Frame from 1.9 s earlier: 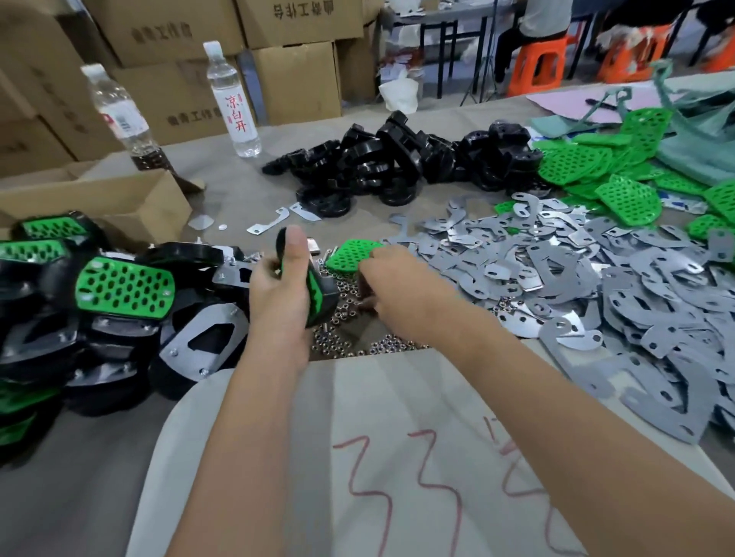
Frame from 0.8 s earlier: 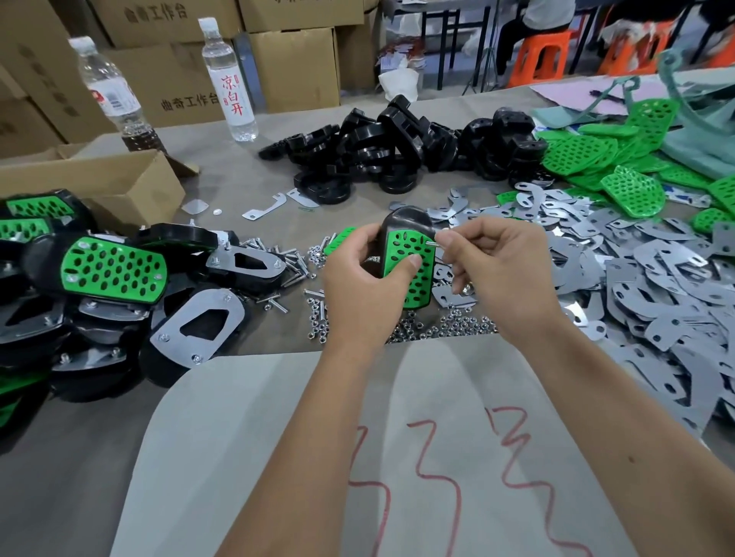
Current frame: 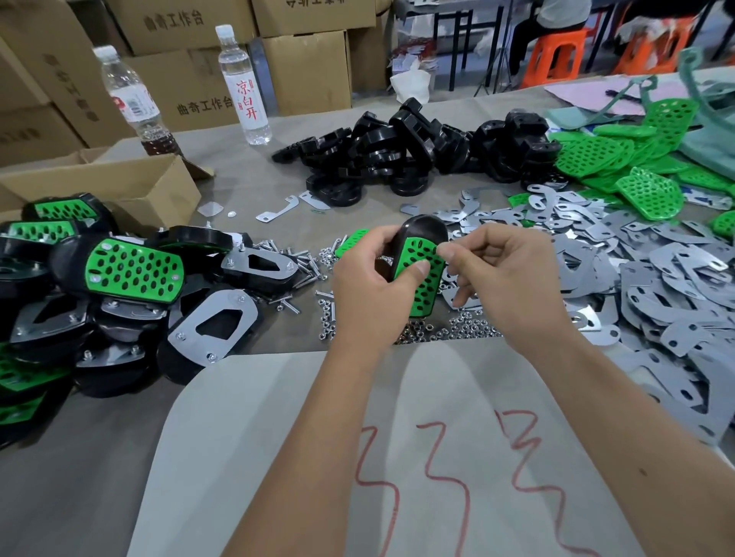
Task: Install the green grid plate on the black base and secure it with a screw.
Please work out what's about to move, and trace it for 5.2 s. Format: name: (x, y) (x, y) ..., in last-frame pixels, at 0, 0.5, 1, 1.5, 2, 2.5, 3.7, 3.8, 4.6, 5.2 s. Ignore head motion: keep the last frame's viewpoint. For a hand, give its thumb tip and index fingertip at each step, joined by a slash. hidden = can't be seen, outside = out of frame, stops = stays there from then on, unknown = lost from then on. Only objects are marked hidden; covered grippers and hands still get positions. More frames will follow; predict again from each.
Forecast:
black base with green grid plate: (418, 264) (428, 266) (279, 237) (380, 254) (431, 259) (434, 257) (428, 249) (425, 248) (399, 256) (361, 244)
small silver screw: hidden hidden hidden (420, 249) (423, 245) (435, 236) (441, 235) hidden hidden hidden
left hand: (424, 264)/(415, 237) (433, 261)/(429, 235) (271, 227)/(270, 220) (370, 247)/(370, 236) (421, 262)/(424, 236) (428, 258)/(434, 230) (437, 257)/(426, 214) (424, 258)/(423, 215) (391, 228)/(382, 240) (359, 243)/(336, 238)
right hand: (441, 247)/(448, 260) (444, 234)/(452, 262) (334, 288)/(331, 276) (426, 257)/(424, 241) (433, 240)/(435, 234) (446, 232)/(447, 234) (446, 235)/(451, 246) (434, 241)/(441, 251) (449, 287)/(473, 287) (419, 290)/(430, 284)

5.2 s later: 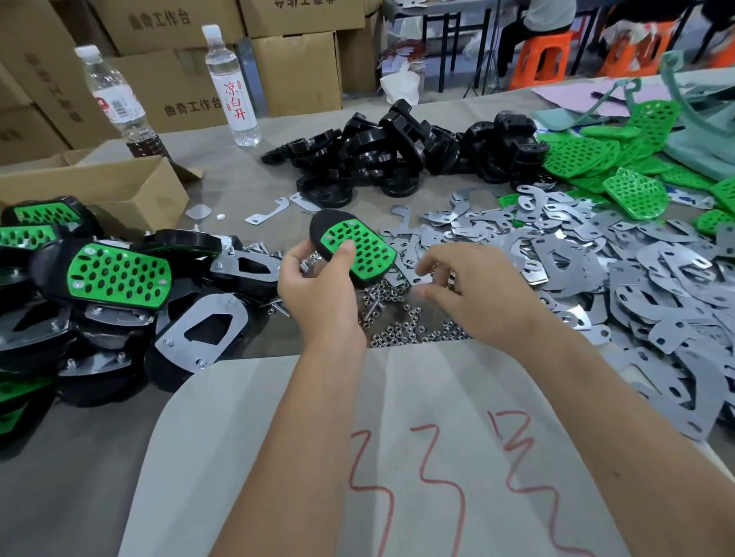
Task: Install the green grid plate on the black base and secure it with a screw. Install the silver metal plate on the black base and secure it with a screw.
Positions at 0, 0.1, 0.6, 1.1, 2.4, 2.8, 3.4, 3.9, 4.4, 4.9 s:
black base with green grid plate: (353, 246) (342, 243) (346, 236) (382, 230) (393, 245) (398, 253) (399, 249) (462, 262) (529, 273) (466, 269)
small silver screw: hidden hidden (385, 272) (403, 272) hidden hidden hidden hidden hidden hidden
left hand: (350, 245)/(327, 240) (354, 251)/(318, 239) (346, 250)/(315, 234) (383, 256)/(363, 217) (393, 258)/(370, 234) (395, 267)/(374, 243) (392, 265)/(375, 245) (474, 231)/(478, 247) (540, 269)/(540, 257) (476, 267)/(474, 247)
right hand: (411, 292)/(422, 285) (395, 308)/(403, 292) (398, 273)/(398, 276) (412, 272)/(409, 278) (413, 261)/(400, 263) (406, 267)/(403, 269) (409, 275)/(408, 261) (486, 279)/(496, 230) (631, 305)/(671, 314) (634, 194)/(625, 196)

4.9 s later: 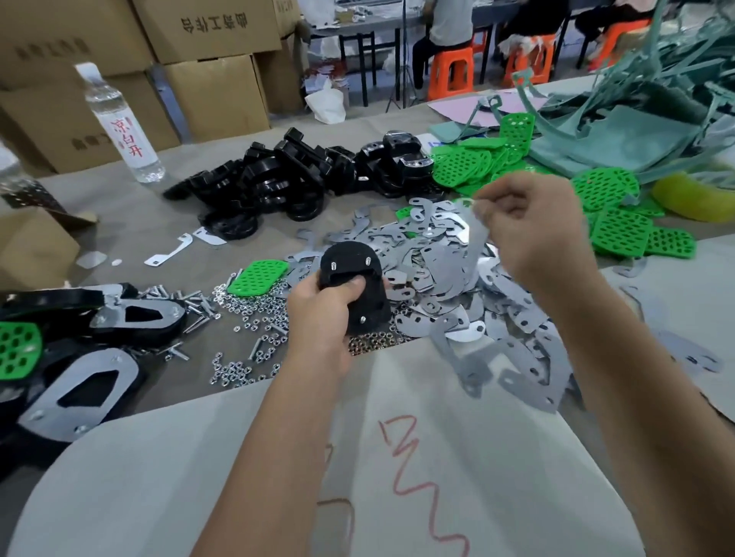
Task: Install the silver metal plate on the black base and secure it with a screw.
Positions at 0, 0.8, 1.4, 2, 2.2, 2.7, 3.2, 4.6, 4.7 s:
black base with green grid plate: (355, 287) (320, 295) (308, 286) (307, 288) (307, 287) (312, 274) (316, 279) (330, 285) (332, 286)
silver hook-shaped metal plate: (459, 247) (367, 246) (317, 266) (318, 279) (319, 281) (326, 268) (328, 273) (344, 289) (345, 290)
left hand: (364, 284)/(360, 266) (320, 294)/(317, 276) (309, 286)/(303, 280) (309, 283)/(300, 279) (310, 284)/(300, 280) (325, 294)/(316, 263) (325, 297)/(317, 268) (333, 266)/(333, 267) (334, 265)/(334, 268)
right hand: (478, 205)/(470, 207) (387, 233)/(383, 229) (332, 283)/(340, 269) (327, 295)/(339, 300) (325, 296)/(338, 306) (336, 282)/(346, 305) (330, 283)/(359, 307) (344, 279)/(335, 276) (345, 278)/(337, 273)

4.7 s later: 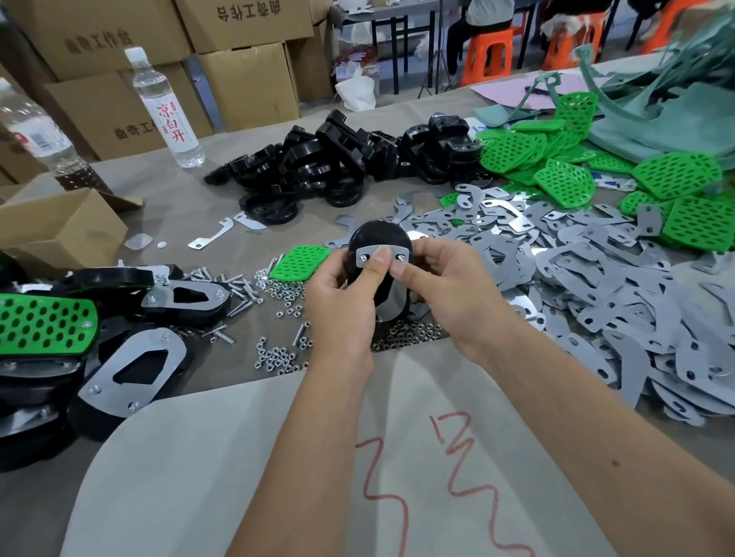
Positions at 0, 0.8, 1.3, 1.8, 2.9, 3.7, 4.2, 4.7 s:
black base with green grid plate: (380, 272) (503, 211) (548, 198) (535, 209) (531, 206) (409, 263) (402, 267) (395, 262)
silver hook-shaped metal plate: (394, 277) (515, 214) (558, 201) (547, 211) (543, 208) (424, 273) (417, 278) (410, 273)
silver hook-shaped metal plate: hidden hidden hidden hidden (453, 253) (392, 269) (384, 273) (378, 271)
left hand: (383, 251)/(383, 254) (461, 280)/(439, 256) (520, 277)/(489, 266) (490, 292)/(487, 273) (447, 248)/(439, 237) (390, 267)/(391, 276) (387, 271)/(374, 290) (386, 259)/(386, 254)
right hand: (393, 265)/(385, 259) (519, 201)/(506, 209) (568, 191)/(553, 199) (555, 196)/(543, 207) (553, 192)/(549, 203) (415, 246)/(417, 244) (408, 247)/(411, 246) (402, 243)/(403, 245)

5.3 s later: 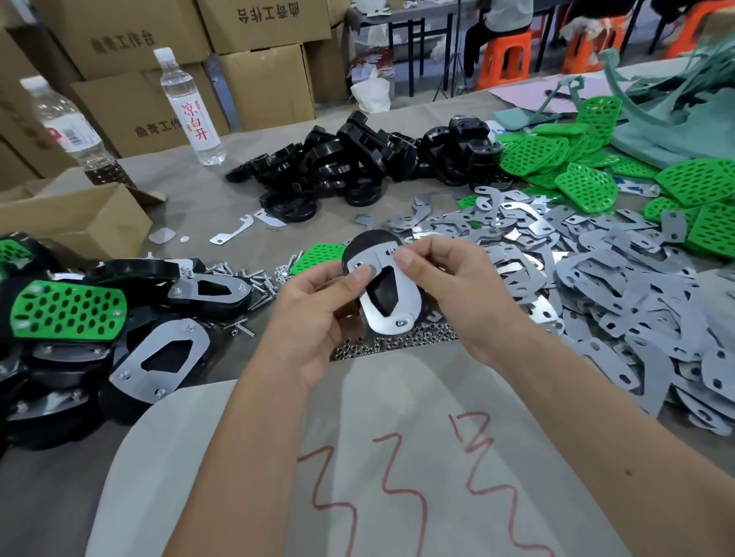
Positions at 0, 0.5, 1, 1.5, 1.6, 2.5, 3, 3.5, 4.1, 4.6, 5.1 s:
black base with green grid plate: (385, 283) (346, 270) (374, 293) (381, 290) (381, 291) (374, 287) (355, 281) (369, 292) (386, 300) stops
silver hook-shaped metal plate: (402, 289) (363, 273) (392, 297) (399, 295) (400, 296) (391, 291) (371, 283) (383, 299) (400, 311) stops
silver hook-shaped metal plate: (370, 295) (334, 284) (358, 301) (366, 299) (367, 299) (361, 296) (342, 290) (355, 298) (367, 307) stops
small silver nut: hidden hidden (395, 265) (394, 266) (395, 266) (386, 259) (362, 252) (389, 273) hidden hidden hidden
left hand: (369, 273)/(374, 269) (336, 266)/(335, 264) (368, 273)/(359, 278) (372, 268)/(367, 274) (372, 269)/(364, 274) (363, 265)/(358, 271) (349, 262)/(348, 267) (368, 273)/(364, 274) (387, 286)/(387, 269) (380, 286)/(383, 276) (378, 290)/(379, 277)
right hand: (396, 253)/(395, 265) (387, 310)/(389, 302) (403, 259)/(403, 260) (403, 260)/(403, 261) (403, 261)/(401, 261) (398, 253)/(389, 258) (410, 240)/(444, 304) (407, 287)/(408, 292) (393, 274)/(392, 259) (388, 286)/(388, 268) (383, 282)/(388, 270)

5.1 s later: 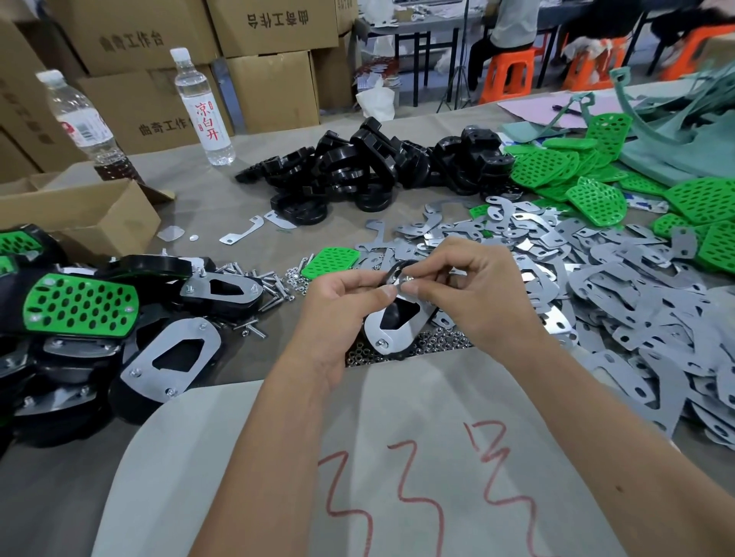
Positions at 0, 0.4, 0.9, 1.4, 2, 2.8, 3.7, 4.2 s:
black base with green grid plate: (399, 310) (396, 306) (394, 304) (399, 297) (395, 292) (351, 266) (378, 273) (370, 267)
silver hook-shaped metal plate: (412, 320) (410, 317) (409, 313) (414, 303) (410, 297) (368, 263) (394, 260) (386, 254)
silver hook-shaped metal plate: (378, 314) (375, 310) (374, 305) (378, 298) (377, 298) (336, 272) (368, 275) (356, 271)
small silver nut: (401, 284) (399, 277) (393, 269) (390, 269) (385, 263) (326, 247) hidden hidden
left hand: (393, 295)/(395, 282) (387, 289)/(389, 281) (386, 285)/(393, 282) (385, 282)/(391, 278) (379, 281)/(379, 275) (334, 264)/(332, 265) (396, 283)/(377, 266) (384, 278)/(365, 261)
right hand: (400, 287)/(405, 275) (404, 282)/(415, 284) (409, 260)/(397, 267) (424, 240)/(410, 275) (414, 271)/(409, 262) (414, 332)/(419, 329) (402, 285)/(402, 277) (404, 277)/(402, 272)

